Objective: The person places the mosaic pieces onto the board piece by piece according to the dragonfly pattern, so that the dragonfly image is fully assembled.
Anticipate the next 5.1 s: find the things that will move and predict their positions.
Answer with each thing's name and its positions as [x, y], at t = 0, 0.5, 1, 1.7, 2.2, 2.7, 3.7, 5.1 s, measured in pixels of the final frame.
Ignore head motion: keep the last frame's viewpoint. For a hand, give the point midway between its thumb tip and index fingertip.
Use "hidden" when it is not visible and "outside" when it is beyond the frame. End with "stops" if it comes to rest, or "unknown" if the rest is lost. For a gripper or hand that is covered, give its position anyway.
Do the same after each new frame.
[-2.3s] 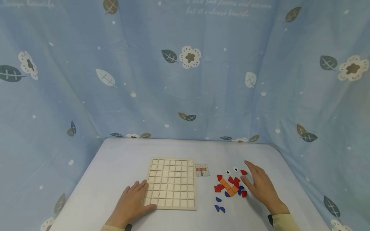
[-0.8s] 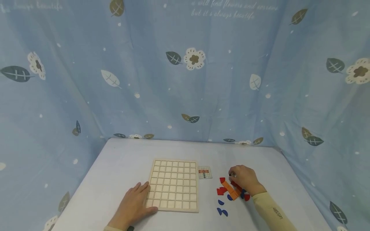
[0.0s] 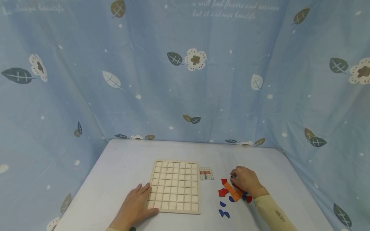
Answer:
white eye tile: [232, 176] [231, 173] [217, 166] [190, 165] [177, 164] [171, 166] [170, 169] [170, 170]
right hand: [231, 181] [230, 177] [215, 170] [188, 167] [173, 166] [167, 169] [167, 172] [182, 168]

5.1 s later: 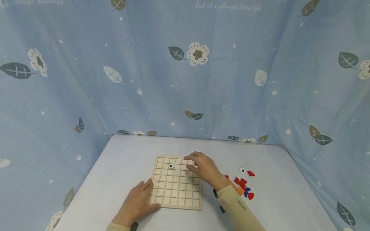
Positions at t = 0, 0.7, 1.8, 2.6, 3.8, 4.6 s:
white eye tile: [242, 170] hidden [242, 170] [241, 172] [242, 172] [232, 167]
right hand: [184, 165] [225, 164] [242, 174] [240, 176] [240, 177] [231, 170]

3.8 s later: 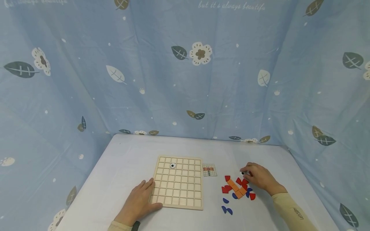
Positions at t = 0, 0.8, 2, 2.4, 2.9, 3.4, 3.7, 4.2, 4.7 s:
white eye tile: [243, 173] [234, 167] [196, 161] [187, 160] [180, 161] [179, 165] stops
right hand: [242, 177] [233, 170] [193, 163] [185, 162] [178, 164] [177, 168] stops

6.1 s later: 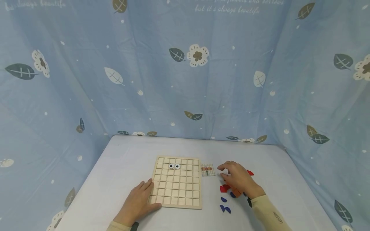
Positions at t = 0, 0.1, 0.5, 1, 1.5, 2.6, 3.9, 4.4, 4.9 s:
red quarter-circle tile: hidden hidden [225, 177] [223, 175] [221, 175] [221, 177] [211, 171] [195, 167] [175, 170]
right hand: [219, 174] [220, 176] [224, 180] [223, 178] [220, 177] [219, 181] [211, 175] [194, 170] [174, 172]

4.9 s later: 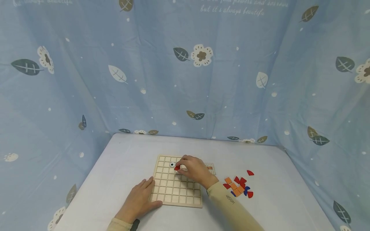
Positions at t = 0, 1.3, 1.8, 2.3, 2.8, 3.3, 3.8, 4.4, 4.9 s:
right hand: [175, 171] [169, 173] [169, 173] [169, 173] [173, 170] [190, 165] [227, 165] [247, 175] [251, 178]

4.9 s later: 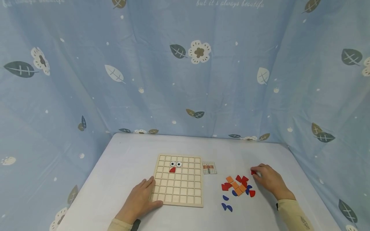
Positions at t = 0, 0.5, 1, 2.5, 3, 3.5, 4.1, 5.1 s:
red quarter-circle tile: [253, 172] [253, 172] [242, 167] [187, 165] [180, 166] [180, 167] [179, 167] [178, 170]
right hand: [253, 177] [253, 177] [241, 170] [184, 168] [176, 170] [176, 170] [175, 171] [178, 172]

